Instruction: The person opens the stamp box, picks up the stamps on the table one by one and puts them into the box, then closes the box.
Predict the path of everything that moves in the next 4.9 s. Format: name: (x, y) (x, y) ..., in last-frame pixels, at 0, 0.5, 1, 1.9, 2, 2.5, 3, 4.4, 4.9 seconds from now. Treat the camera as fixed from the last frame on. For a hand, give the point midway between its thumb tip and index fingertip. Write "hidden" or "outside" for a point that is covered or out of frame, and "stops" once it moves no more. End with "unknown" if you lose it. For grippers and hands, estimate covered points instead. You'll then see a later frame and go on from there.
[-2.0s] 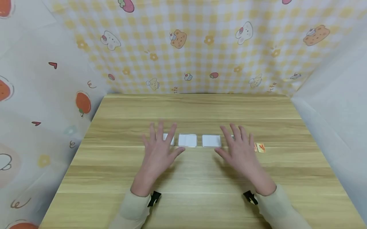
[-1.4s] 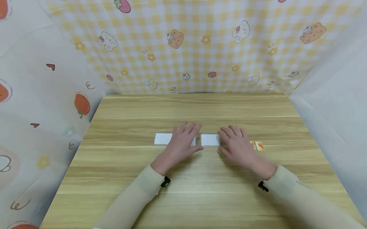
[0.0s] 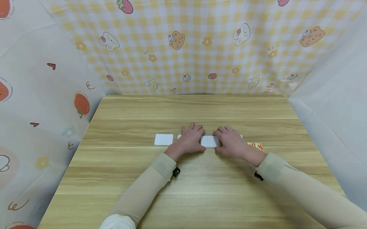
clear plastic box lid: (210, 141) (210, 141) (210, 141) (210, 133) (211, 132) (209, 125) stops
left hand: (203, 143) (203, 143) (204, 142) (203, 134) (203, 133) (200, 123) (200, 120) (200, 120) (198, 118)
right hand: (212, 143) (213, 143) (213, 142) (215, 134) (215, 133) (212, 124) (210, 122) (210, 123) (211, 119)

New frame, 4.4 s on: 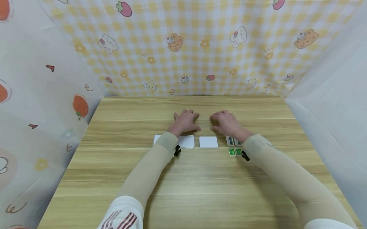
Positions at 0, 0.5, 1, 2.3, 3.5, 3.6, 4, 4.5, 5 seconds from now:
left hand: (198, 121) (196, 119) (191, 120) (179, 142) stops
right hand: (209, 124) (210, 119) (203, 122) (187, 143) stops

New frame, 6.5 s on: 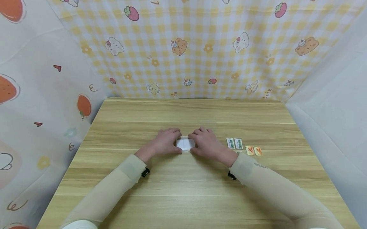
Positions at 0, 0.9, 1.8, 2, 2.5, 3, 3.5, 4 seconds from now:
clear plastic box lid: (186, 143) (185, 125) stops
left hand: (180, 145) (179, 126) stops
right hand: (187, 144) (187, 127) (188, 129) (188, 129) (186, 127) (177, 131) (170, 139) (167, 144)

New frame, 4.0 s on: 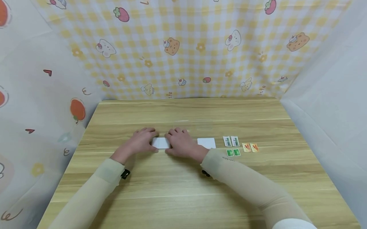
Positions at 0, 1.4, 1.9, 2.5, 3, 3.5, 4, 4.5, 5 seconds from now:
clear plastic box lid: (161, 142) (161, 144) (161, 144) (160, 144) (160, 144) (160, 137) (161, 128) stops
left hand: (156, 143) (156, 146) (155, 147) (155, 147) (154, 147) (153, 139) (154, 129) stops
right hand: (163, 145) (162, 146) (162, 146) (162, 146) (161, 145) (161, 139) (164, 129) (168, 128) (168, 131)

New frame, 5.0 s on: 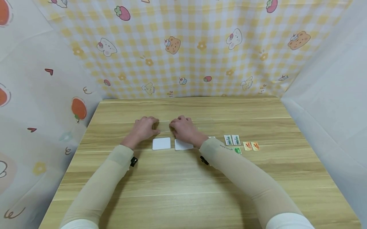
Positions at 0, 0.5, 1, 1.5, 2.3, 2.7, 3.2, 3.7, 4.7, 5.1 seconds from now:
white and teal stamp: (228, 140) (228, 140) (228, 140) (228, 140) (228, 140) (228, 140) (229, 139) (229, 139) (227, 139) (220, 138)
left hand: (156, 127) (156, 127) (159, 125) (173, 126) (192, 137) (200, 144) stops
right hand: (169, 130) (169, 129) (170, 129) (180, 129) (212, 133) (223, 137) (225, 140) (224, 140) (223, 138) (216, 137)

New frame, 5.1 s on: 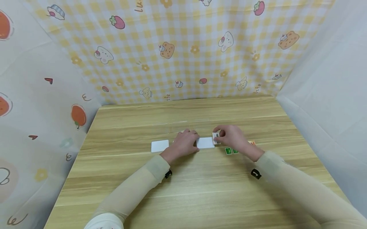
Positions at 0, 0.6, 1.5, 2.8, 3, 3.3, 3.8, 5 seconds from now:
white and teal stamp: (216, 138) (209, 141) stops
right hand: (213, 137) (206, 140) (205, 141) (211, 133) (215, 132) (224, 133) (230, 139) (229, 140)

